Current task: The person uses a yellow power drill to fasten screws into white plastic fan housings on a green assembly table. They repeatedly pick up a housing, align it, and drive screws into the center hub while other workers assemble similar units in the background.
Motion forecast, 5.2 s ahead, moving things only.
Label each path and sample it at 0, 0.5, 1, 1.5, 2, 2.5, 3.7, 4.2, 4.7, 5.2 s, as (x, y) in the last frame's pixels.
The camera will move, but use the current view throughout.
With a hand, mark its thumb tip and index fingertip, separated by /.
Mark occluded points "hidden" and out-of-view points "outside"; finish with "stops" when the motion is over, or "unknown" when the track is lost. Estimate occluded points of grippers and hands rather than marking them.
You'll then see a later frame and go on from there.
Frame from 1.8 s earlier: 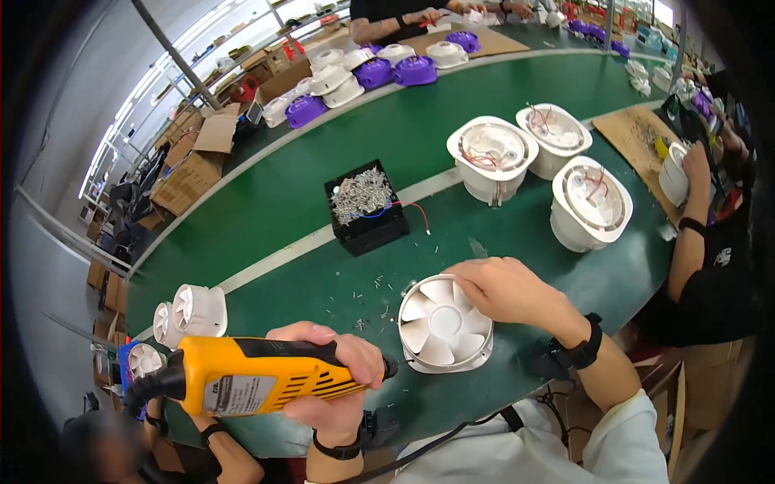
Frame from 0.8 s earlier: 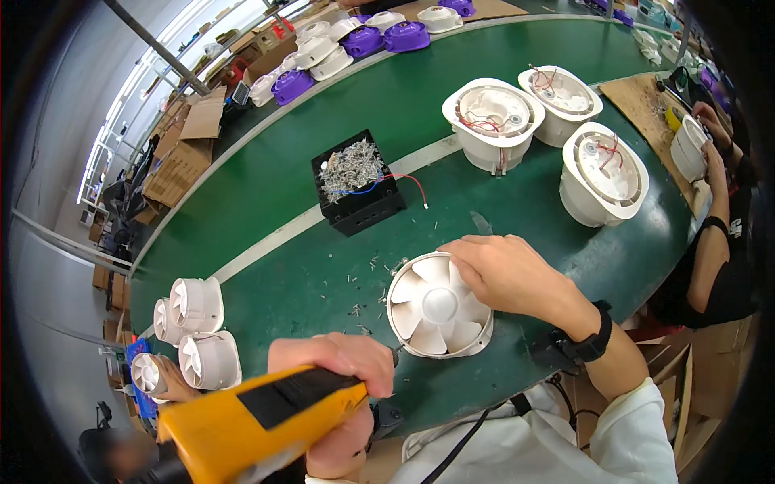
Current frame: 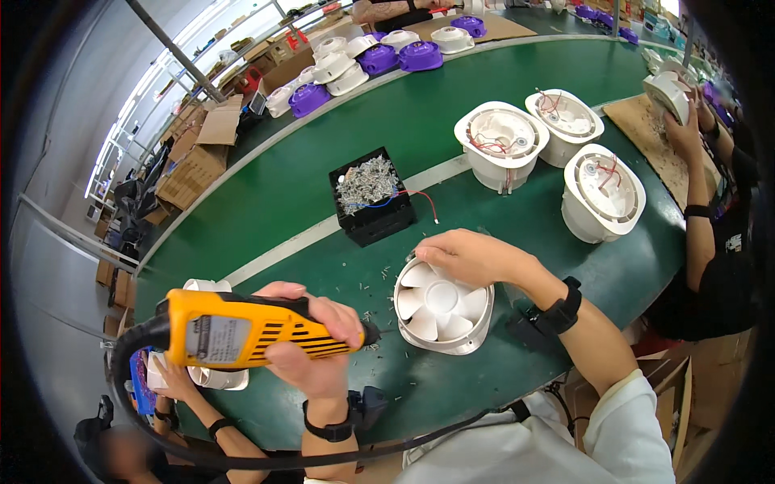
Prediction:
yellow power drill: (257, 332) (263, 327) (238, 362) (285, 386) (296, 404) (301, 392) (273, 366) (289, 414) (297, 386) (254, 373)
left hand: (259, 362)/(290, 285) (274, 366)/(298, 281) (276, 390)/(296, 292) (314, 411)/(310, 318) (313, 449)/(348, 348) (317, 446)/(351, 340) (279, 397)/(308, 314) (312, 464)/(335, 355) (325, 429)/(345, 328) (266, 417)/(290, 312)
right hand: (425, 253)/(423, 257) (424, 251)/(425, 262) (421, 253)/(425, 262) (419, 252)/(421, 260) (433, 250)/(434, 253) (434, 247)/(438, 255) (422, 256)/(428, 254) (450, 255)/(453, 255) (452, 256)/(455, 258) (464, 259)/(473, 262)

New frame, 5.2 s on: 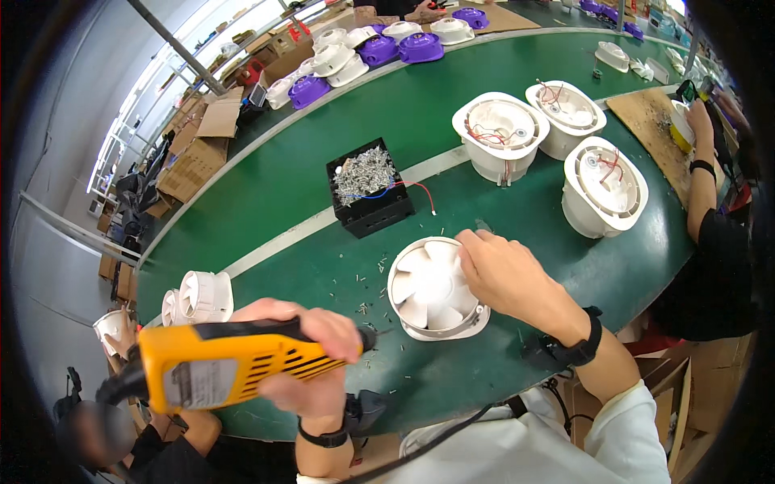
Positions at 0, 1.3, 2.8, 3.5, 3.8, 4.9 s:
yellow power drill: (242, 363) (289, 394) (254, 401) (297, 402) (302, 397) (277, 330)
left hand: (252, 406)/(280, 302) (307, 441)/(343, 337) (262, 447)/(300, 350) (345, 422)/(361, 348) (348, 438)/(368, 337) (317, 328)/(310, 292)
right hand: (462, 252)/(471, 254) (444, 252)/(454, 256) (459, 271)/(472, 282) (460, 287)/(475, 281) (461, 285)/(473, 279) (462, 262)/(486, 272)

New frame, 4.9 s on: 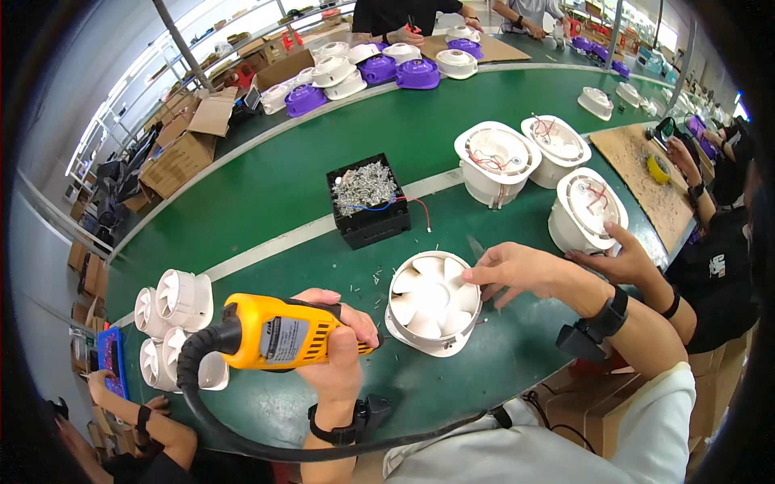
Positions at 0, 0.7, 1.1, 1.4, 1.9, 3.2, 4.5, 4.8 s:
yellow power drill: (291, 333) (268, 368) (251, 389) (241, 394) (242, 385) (236, 389) outside outside
white plastic fan housing: (434, 302) (453, 270) (477, 290) (471, 304) (460, 301) (620, 361) (602, 195) (602, 195)
left hand: (341, 329)/(324, 295) (307, 367)/(297, 320) (281, 392)/(280, 335) (257, 403)/(258, 343) (249, 391)/(254, 338) (254, 396)/(255, 341) outside/(249, 457) outside/(246, 475)
right hand: (461, 274)/(476, 286) (486, 304)/(469, 273) (506, 349)/(501, 330) (517, 357)/(549, 306) (491, 301)/(485, 295) (571, 342)/(558, 319) (211, 358)/(196, 329) (185, 336)/(179, 317)

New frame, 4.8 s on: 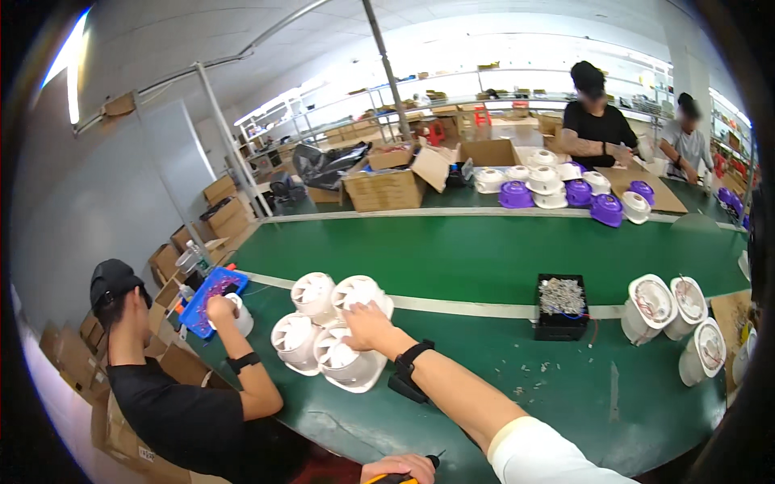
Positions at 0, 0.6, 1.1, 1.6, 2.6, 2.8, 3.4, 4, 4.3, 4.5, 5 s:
yellow power drill: (394, 479) (373, 468) (421, 444) (512, 405) (546, 388) (553, 386) (560, 367) (527, 365) (531, 370) (540, 357) (553, 348)
white plastic fan housing: (361, 301) (444, 330) (530, 340) (607, 410) (571, 384) (571, 383) (569, 385) (572, 380) (582, 375) (578, 377) (571, 378)
white plastic fan housing: (350, 358) (418, 374) stops
left hand: outside/(405, 465) (410, 482)/(401, 443) (441, 459)/(436, 416) (533, 423)/(523, 382) (557, 416)/(550, 364) (560, 418)/(555, 364) (576, 387)/(566, 357) (549, 376)/(533, 342) (557, 380)/(543, 344) (577, 371)/(556, 337) (576, 366)/(558, 335)
right hand: (351, 334)/(353, 316) (446, 346)/(449, 338) (556, 365)/(554, 354) (619, 442)/(621, 435) (582, 386)/(591, 356) (582, 386)/(589, 357) (580, 388)/(587, 360) (556, 400)/(584, 358) (571, 400)/(591, 348) (574, 385)/(589, 344) (574, 388)/(576, 350)

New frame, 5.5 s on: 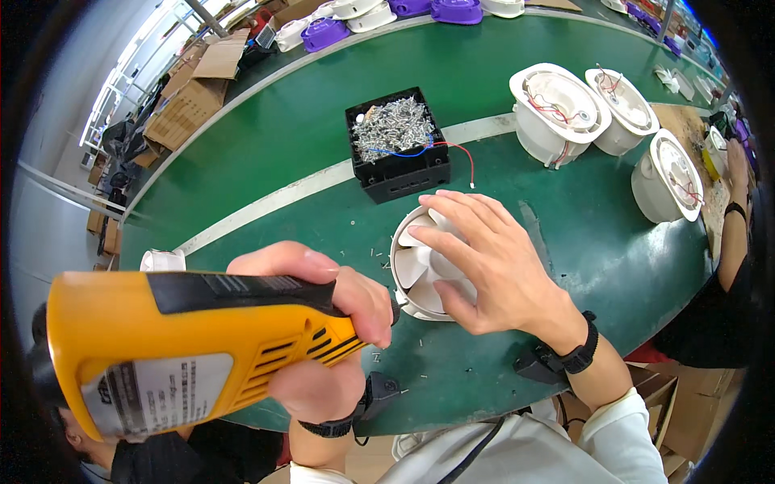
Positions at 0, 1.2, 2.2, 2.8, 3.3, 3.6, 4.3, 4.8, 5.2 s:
yellow power drill: (206, 345) (170, 294) (195, 237) (218, 318) (193, 304) (190, 301) (230, 250) (215, 307) (249, 234)
white plastic fan housing: (441, 264) (452, 264) (452, 262) (448, 261) stops
left hand: (256, 399)/(312, 249) (212, 338)/(289, 200) (242, 277)/(288, 195) (294, 301)/(277, 211) (240, 325)/(255, 215) (254, 315)/(258, 210) (338, 284)/(307, 217) (299, 297)/(275, 211) (340, 262)/(299, 208)
right hand: (453, 282)/(426, 231) (463, 302)/(436, 205) (464, 305)/(429, 215) (446, 308)/(436, 208) (443, 300)/(446, 207) (439, 301)/(437, 219) (440, 300)/(435, 224) (443, 300)/(436, 222) (434, 313)/(434, 228)

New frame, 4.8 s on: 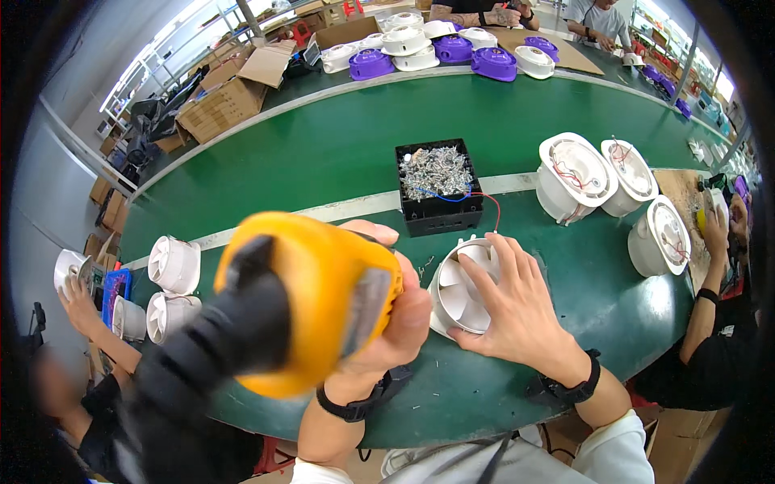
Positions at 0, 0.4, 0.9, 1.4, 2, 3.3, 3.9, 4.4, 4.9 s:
yellow power drill: (315, 300) (341, 242) (218, 326) (211, 325) (270, 303) (432, 299) (387, 216) (339, 232) (245, 287)
white plastic fan housing: (472, 288) (471, 290) (484, 284) (484, 284) (495, 294) (507, 314) (495, 293) (501, 291) (595, 269)
left hand: (422, 295)/(375, 228) (423, 277)/(391, 230) (270, 332)/(273, 242) (247, 329)/(260, 245) (336, 334)/(347, 239) (481, 329)/(443, 266) (448, 256)/(418, 218) (417, 260)/(390, 218) (318, 300)/(318, 222)
right hand: (466, 326)/(472, 259) (459, 335)/(470, 264) (418, 314)/(427, 304) (417, 303)/(423, 296) (491, 342)/(508, 259) (499, 329)/(528, 250) (539, 280)/(532, 281) (543, 280)/(537, 261) (609, 322)/(618, 274)

